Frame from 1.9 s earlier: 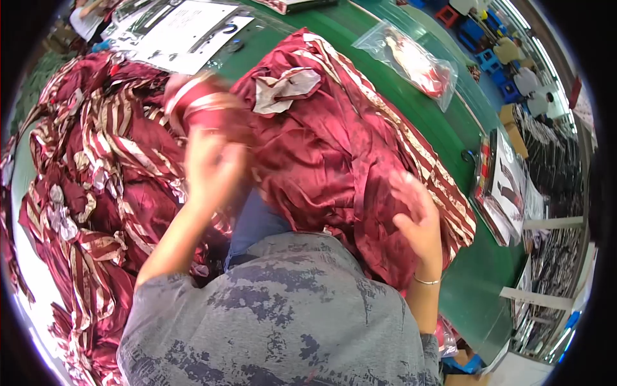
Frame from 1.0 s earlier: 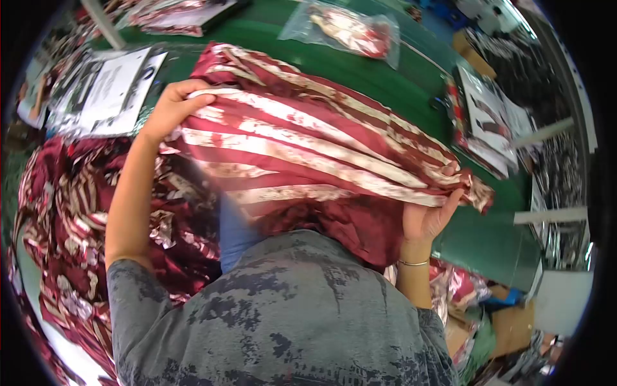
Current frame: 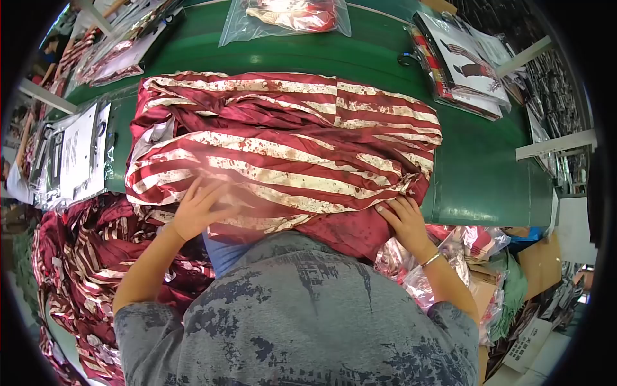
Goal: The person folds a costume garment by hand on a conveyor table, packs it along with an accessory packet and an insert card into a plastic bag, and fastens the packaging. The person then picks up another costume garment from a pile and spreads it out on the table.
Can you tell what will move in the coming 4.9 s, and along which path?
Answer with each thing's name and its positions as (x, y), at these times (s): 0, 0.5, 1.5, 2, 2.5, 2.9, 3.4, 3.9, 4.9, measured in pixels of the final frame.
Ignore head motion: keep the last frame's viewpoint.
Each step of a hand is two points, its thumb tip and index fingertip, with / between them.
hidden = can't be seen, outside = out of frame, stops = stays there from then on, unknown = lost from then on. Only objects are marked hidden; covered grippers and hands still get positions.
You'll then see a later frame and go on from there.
red and cream striped costume: (284, 159) (284, 133) (269, 129) (225, 125) (236, 121) (259, 123) (270, 130) (302, 125) (362, 134)
left hand: (216, 215)/(231, 207) (206, 115)/(212, 114) (259, 111)/(265, 93) (194, 182)/(188, 150) (185, 130)/(181, 124) (159, 112)/(135, 119) (161, 125)/(141, 123) (193, 44)/(193, 34) (389, 181)/(394, 144)
right hand: (390, 220)/(379, 207) (417, 166)/(421, 152) (377, 113)/(387, 103) (237, 83)/(239, 47) (188, 117)/(176, 110) (190, 125)/(182, 117) (260, 114)/(259, 92) (264, 117)/(264, 96) (390, 144)/(396, 121)

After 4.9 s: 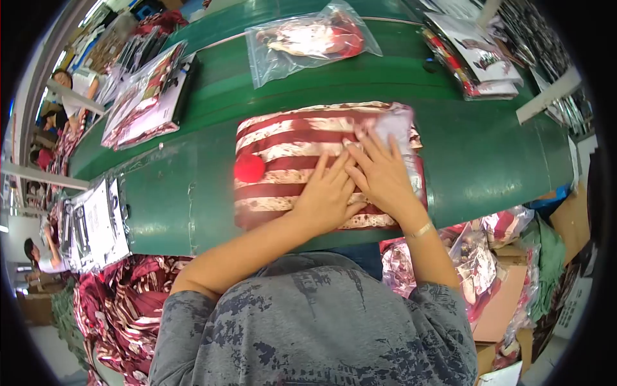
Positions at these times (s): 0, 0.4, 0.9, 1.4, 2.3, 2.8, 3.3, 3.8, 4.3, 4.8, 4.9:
red and cream striped costume: (323, 166) (305, 163) (280, 166) (280, 166) (244, 148) (275, 179) (281, 175) (285, 170) (295, 176) (292, 162) (251, 162)
clear packet with clown mask: (310, 41) (310, 41) (288, 31) (262, 110) (319, 179) (339, 193) (345, 189) (350, 189) (363, 212) (367, 205) (324, 203)
plastic bag with printed insert card: (89, 224) (89, 224) (89, 224) (89, 224) (89, 224) (89, 224) (89, 224) (93, 230) (141, 220) (170, 204) (169, 207)
left hand: (362, 205)/(358, 166) (279, 225)/(290, 212) (197, 158)/(183, 132) (134, 91)/(155, 90) (252, 216)/(268, 211) (268, 158)/(272, 150) (147, 182)/(138, 174) (106, 201)/(107, 204) (195, 225)/(182, 206) (194, 204)/(192, 198) (196, 199)/(196, 195)
right hand: (352, 169)/(353, 142) (373, 75)/(367, 49) (302, 22)/(303, 21) outside (270, 147)/(274, 125) (281, 189)/(293, 171) (297, 179)/(291, 160) (302, 180)/(297, 154) (294, 183)/(305, 170) (283, 179)/(304, 164) (242, 176)/(268, 162)

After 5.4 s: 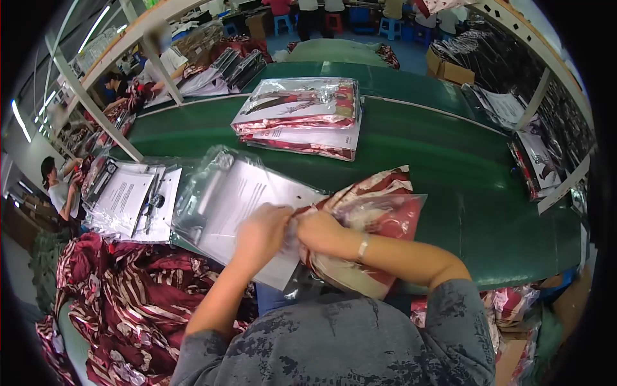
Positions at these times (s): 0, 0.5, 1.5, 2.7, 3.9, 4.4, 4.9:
red and cream striped costume: (357, 198) (280, 210) (310, 250) (298, 255) (366, 237) (366, 226) (374, 224)
clear packet with clown mask: (359, 246) (305, 250) (363, 271) (330, 261) (360, 262) (351, 262) (360, 257)
plastic bag with printed insert card: (246, 214) (233, 204) (315, 233) (300, 245) (348, 236) (347, 235) (357, 235)
left hand: (284, 216)/(289, 211) (314, 235)/(319, 225) (252, 221)/(252, 209) (253, 221)/(254, 211) (298, 223)/(290, 195) (290, 235)/(281, 215) (290, 237)/(286, 226)
right hand: (306, 236)/(304, 228) (266, 230)/(267, 222) (309, 252)/(305, 243) (302, 251)/(284, 221) (329, 186)/(332, 183) (328, 239)/(324, 206) (332, 217)/(332, 198)

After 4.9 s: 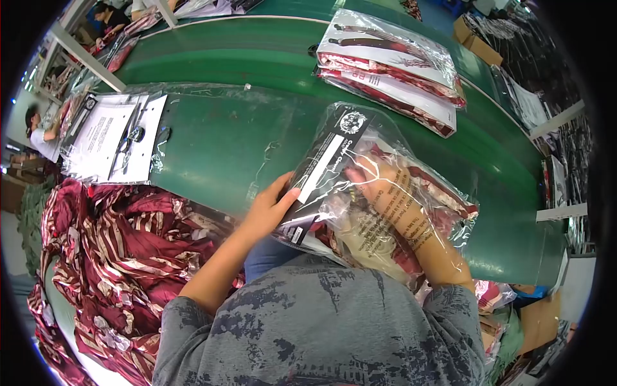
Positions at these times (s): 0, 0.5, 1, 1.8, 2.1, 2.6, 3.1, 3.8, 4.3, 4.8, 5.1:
red and cream striped costume: (400, 193) (379, 191) (403, 197) (324, 162) (327, 162) (300, 173) (286, 168) (275, 180) (283, 176) (284, 171) (285, 171)
clear packet with clown mask: (376, 227) (370, 229) (376, 224) (305, 160) (310, 155) (288, 168) (275, 164) (264, 174) (270, 167) (273, 164) (274, 162)
plastic bag with printed insert card: (374, 198) (364, 193) (382, 198) (318, 160) (321, 161) (292, 169) (279, 166) (271, 178) (278, 175) (280, 170) (280, 168)
left hand: (297, 190)/(292, 173) (292, 188)/(290, 176) (318, 203)/(292, 168) (239, 133)/(230, 100) (332, 240)/(339, 198) (288, 245)/(294, 236) (286, 250)/(291, 245) (248, 244)/(252, 234) (280, 228)/(283, 226) (284, 226)/(288, 228) (286, 224)/(288, 227)
right hand: (350, 172)/(355, 150) (334, 236)/(317, 225) (340, 187)/(339, 154) (380, 239)/(375, 222) (362, 254)/(357, 245) (329, 263)/(324, 254) (315, 250)/(309, 240) (294, 234)/(293, 226) (294, 228)/(294, 219) (295, 224)/(295, 217) (296, 222)/(297, 215)

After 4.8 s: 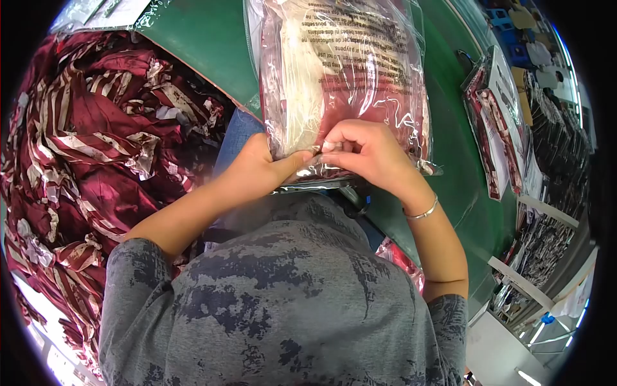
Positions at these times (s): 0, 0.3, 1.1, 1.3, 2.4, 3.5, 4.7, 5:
red and cream striped costume: (347, 87) (349, 87) (340, 99) (358, 83) (353, 85) (331, 78) outside (410, 14)
clear packet with clown mask: (337, 69) (338, 68) (330, 79) (334, 61) (319, 62) (302, 62) outside hidden
plastic bag with printed insert card: (342, 82) (345, 79) (338, 88) (354, 77) (359, 72) (335, 67) outside outside
left hand: (309, 155)/(308, 158) (312, 153)/(309, 156) (285, 147)/(274, 142) (397, 149)/(405, 128) (374, 131)/(377, 126) (366, 123)/(363, 125) (238, 39)/(245, 21) (239, 38)/(246, 21)
right hand: (326, 159)/(331, 151) (329, 158)/(332, 148) (403, 180)/(407, 174) (401, 175)/(405, 170) (383, 150)/(392, 152) (374, 132)/(385, 134) outside (404, 35)/(394, 21)

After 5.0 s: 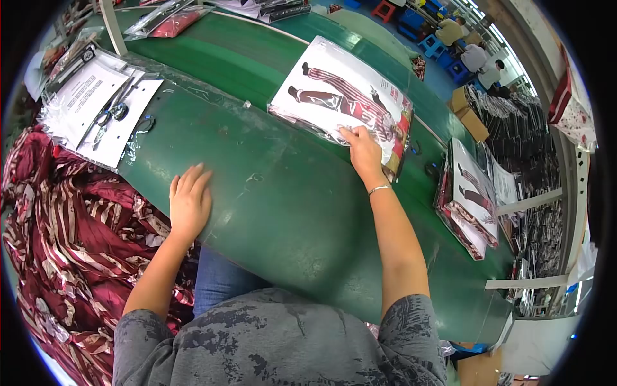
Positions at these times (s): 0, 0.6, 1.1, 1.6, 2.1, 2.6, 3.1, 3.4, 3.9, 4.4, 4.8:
red and cream striped costume: (352, 121) (358, 126) (272, 247) stops
plastic bag with printed insert card: (342, 104) (350, 111) (266, 239) stops
left hand: (204, 189)/(207, 172) (206, 192)/(209, 173) (215, 160)/(220, 140) (216, 159)/(222, 140) (219, 159)/(224, 140) (228, 161)/(233, 139) (228, 158)/(233, 138) (225, 159)/(230, 138) (222, 160)/(226, 139) (228, 157)/(231, 136) (226, 156)/(230, 136)
right hand: (353, 140)/(341, 129) (359, 140)/(347, 130) (138, 316)/(133, 277) (138, 345)/(138, 344) (174, 369)/(149, 373) outside outside/(136, 383) (166, 359)/(119, 368) (157, 313)/(108, 337) (168, 364)/(123, 341) (166, 381)/(127, 354)

